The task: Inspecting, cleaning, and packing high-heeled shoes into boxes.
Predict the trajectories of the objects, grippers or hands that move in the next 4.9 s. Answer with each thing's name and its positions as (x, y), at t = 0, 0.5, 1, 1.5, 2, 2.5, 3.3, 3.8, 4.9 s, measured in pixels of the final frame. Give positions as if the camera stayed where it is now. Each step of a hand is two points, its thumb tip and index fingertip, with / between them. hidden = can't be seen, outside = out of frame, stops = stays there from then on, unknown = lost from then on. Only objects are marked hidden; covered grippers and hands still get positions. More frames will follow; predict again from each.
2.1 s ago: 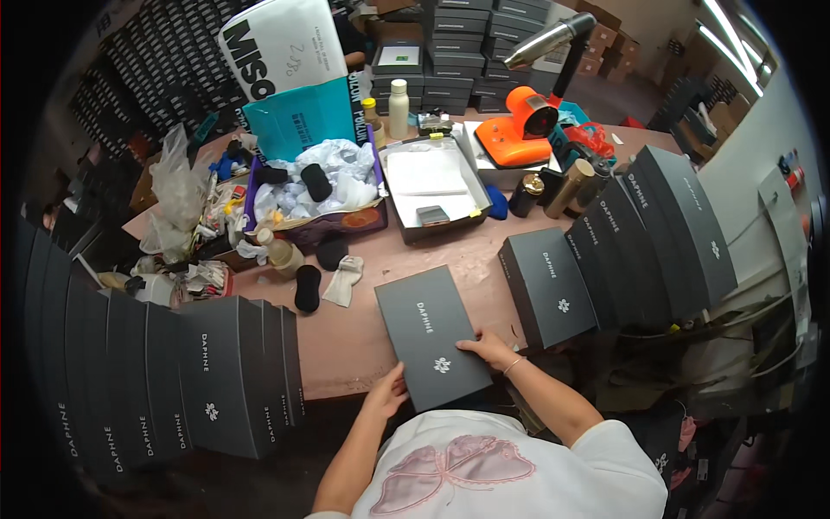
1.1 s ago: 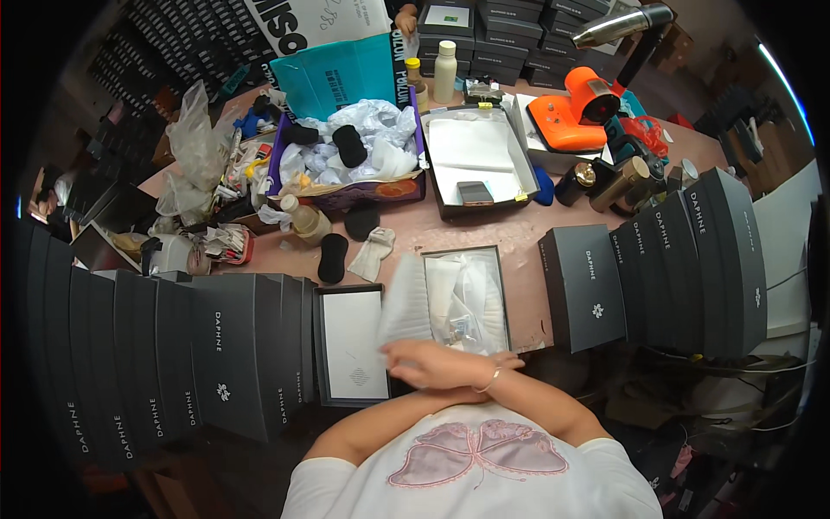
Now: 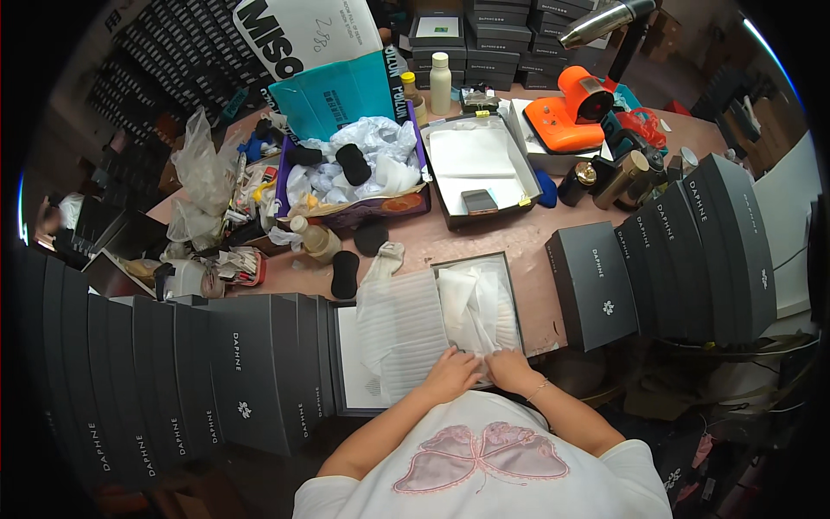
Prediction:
white shoe dust bag: (468, 309) (474, 305) (448, 305) (420, 355) (395, 339) (364, 329) (354, 343) stops
cream high-heeled shoe: hidden (474, 307) (452, 300) (445, 338) (441, 331) (465, 290) (430, 369) (430, 361) (442, 361)
crumpled tissue stuffing: hidden hidden hidden hidden hidden (507, 303) (419, 348) (447, 331) (447, 304)
white foam toe insert: hidden hidden hidden hidden hidden hidden hidden (422, 345) (455, 327)
left hand: (482, 375)/(479, 360) (475, 378)/(469, 369) (426, 334)/(423, 321) (389, 326)/(412, 328) (327, 317)/(342, 313) (367, 359)/(352, 328) (396, 349)/(435, 338) (396, 341)/(440, 344) (404, 344)/(431, 333)
right hand: (489, 377)/(491, 364) (500, 349)/(507, 339) (470, 314)/(474, 284) (478, 342)/(467, 310) (477, 347)/(487, 321) (508, 320)/(516, 294) (425, 356)/(422, 344) (444, 338)/(446, 328) (412, 362)/(417, 348)

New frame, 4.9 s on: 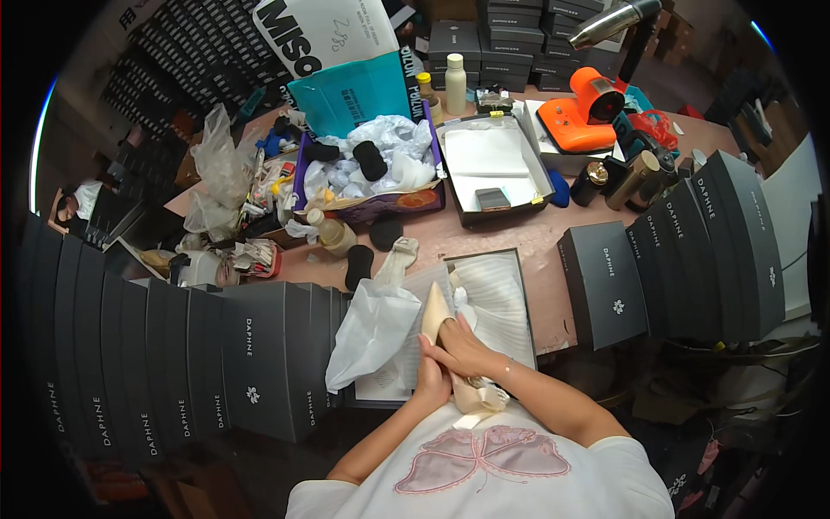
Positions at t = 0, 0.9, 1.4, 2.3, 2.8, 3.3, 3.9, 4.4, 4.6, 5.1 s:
cream high-heeled shoe: (454, 353) (448, 354) (447, 356) (446, 359) (431, 358) (435, 357) (442, 349) (428, 346) (427, 349) (441, 346)
white foam toe insert: (467, 317) (467, 317) (467, 317) (467, 317) (471, 307) (478, 301) (435, 331) (424, 326) (423, 329) (435, 324)
white foam toe insert: hidden hidden hidden hidden (468, 326) (468, 326) (468, 326) (468, 326) (468, 325) (451, 333)
left hand: (417, 334)/(445, 325) (417, 294)/(426, 288) (414, 298)/(423, 297) (408, 312)/(426, 306) (394, 333)/(434, 330) (405, 332)/(434, 328) (425, 338)/(437, 330) (423, 325)/(435, 316) (419, 331)/(432, 322) (422, 321)/(444, 319)
right hand: (424, 352)/(430, 339) (409, 363)/(415, 320) (406, 351)/(415, 332) (422, 336)/(426, 323) (476, 337)/(472, 311) (488, 317)/(489, 291) (445, 351)/(446, 339) (474, 335)/(475, 316) (470, 339)/(472, 317) (458, 337)/(455, 318)

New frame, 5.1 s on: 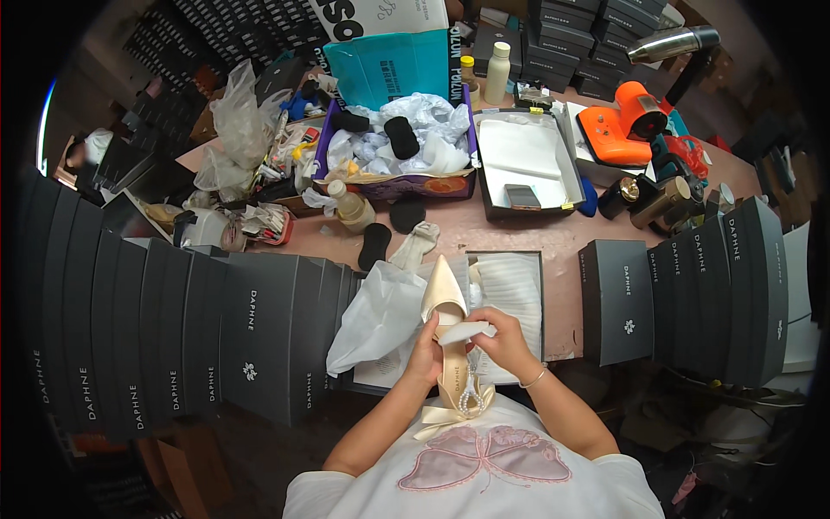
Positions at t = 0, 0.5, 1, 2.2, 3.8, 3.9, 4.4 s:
cream high-heeled shoe: (450, 341) (450, 340) (449, 364) (443, 339) (409, 362) stops
crumpled tissue stuffing: (475, 295) (475, 295) (475, 295) (437, 312) hidden hidden hidden
white foam toe insert: (467, 332) (451, 335) hidden hidden hidden hidden hidden
left hand: (435, 313)/(455, 314) (435, 319)/(444, 309) (433, 338)/(451, 342) (426, 321)/(451, 324) (408, 315)/(425, 310) stops
right hand: (469, 335)/(469, 315) (460, 343)/(462, 332) (438, 334)/(425, 312) (434, 327)/(450, 314) (395, 155)/(391, 152) (412, 155)/(413, 154) (382, 134)/(388, 133)

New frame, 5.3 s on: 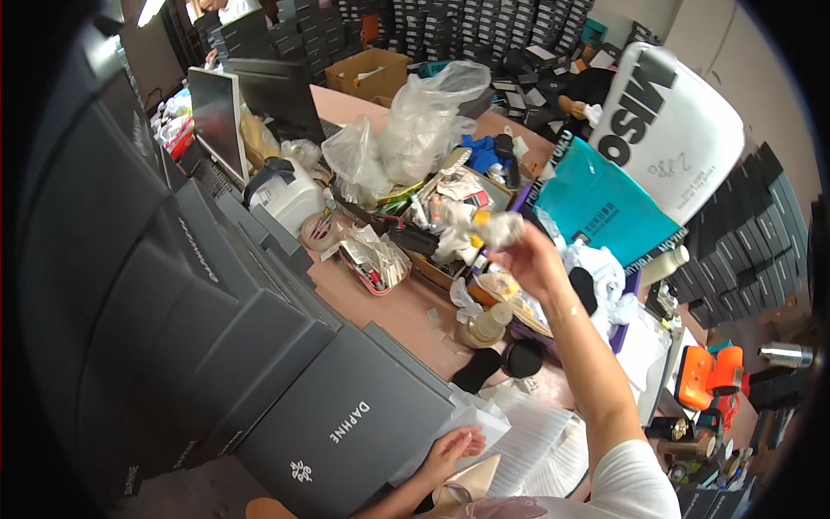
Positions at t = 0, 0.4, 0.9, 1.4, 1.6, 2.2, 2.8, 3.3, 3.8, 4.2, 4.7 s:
cream high-heeled shoe: (463, 489) outside outside outside outside outside outside (459, 517) (455, 516) outside outside
off-white cleaning cloth: (480, 224) (509, 454) (532, 494) (559, 499) (566, 503) (559, 503) (528, 496) (528, 417) (487, 334) (518, 330) (482, 326)
left hand: (466, 432)/(481, 427) (495, 447)/(505, 432) (507, 499)/(521, 505) (527, 485)/(537, 477) (503, 499)/(513, 480) outside/(513, 507) outside/(507, 485) (489, 506)/(499, 464) (486, 505)/(497, 466) (489, 512)/(502, 471) outside/(498, 490)
right hand: (521, 226)/(504, 224) (530, 473)/(525, 474) (544, 488)/(537, 474) (618, 487)/(603, 496) (613, 484)/(602, 493) (598, 489)/(597, 492) (521, 507)/(528, 498) (532, 379)/(528, 374) (495, 323)/(498, 311) (538, 324)/(557, 314) (484, 332)/(490, 314)

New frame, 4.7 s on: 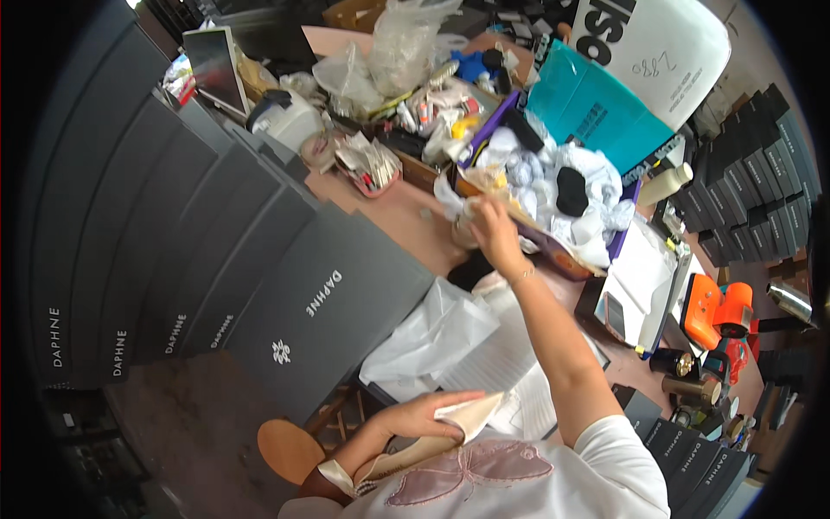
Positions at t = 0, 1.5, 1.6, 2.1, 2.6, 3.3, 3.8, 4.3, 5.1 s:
cream high-heeled shoe: (424, 441) (440, 468) (447, 467) (439, 469) (440, 469) (443, 470) (440, 471) (439, 470) (449, 468)
off-white cleaning cloth: (468, 218) hidden hidden hidden hidden hidden hidden hidden (524, 464)
left hand: (460, 440)/(484, 394) (485, 464)/(520, 427) (482, 469)/(516, 430) stops
right hand: (470, 225)/(475, 205) (504, 461)/(504, 451) (501, 466)/(504, 458) (498, 463)/(499, 457) (498, 462)/(503, 454) (504, 469)/(504, 461) (495, 464)/(495, 459) (499, 462)/(499, 458) (520, 469)/(526, 462)

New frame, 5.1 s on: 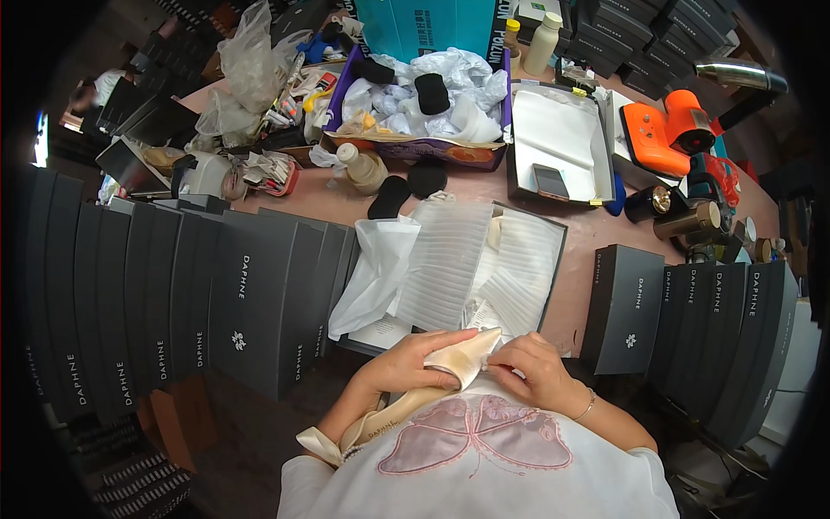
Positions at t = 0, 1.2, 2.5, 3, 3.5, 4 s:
cream high-heeled shoe: (418, 396) (420, 400) (439, 294) (438, 304) (441, 303) (496, 304)
off-white cleaning cloth: (493, 366) hidden (469, 277) (429, 271) (430, 289) (557, 238)
left hand: (455, 388)/(474, 334) (460, 392)/(479, 338) (440, 259)/(399, 212) (435, 279)/(402, 228) (431, 274)/(402, 222) (500, 296)/(500, 283)
right hand: (494, 374)/(492, 363) (484, 382)/(474, 372) (475, 273)/(476, 263) (440, 292)/(431, 275) (439, 297)/(434, 285) (572, 218)/(569, 218)

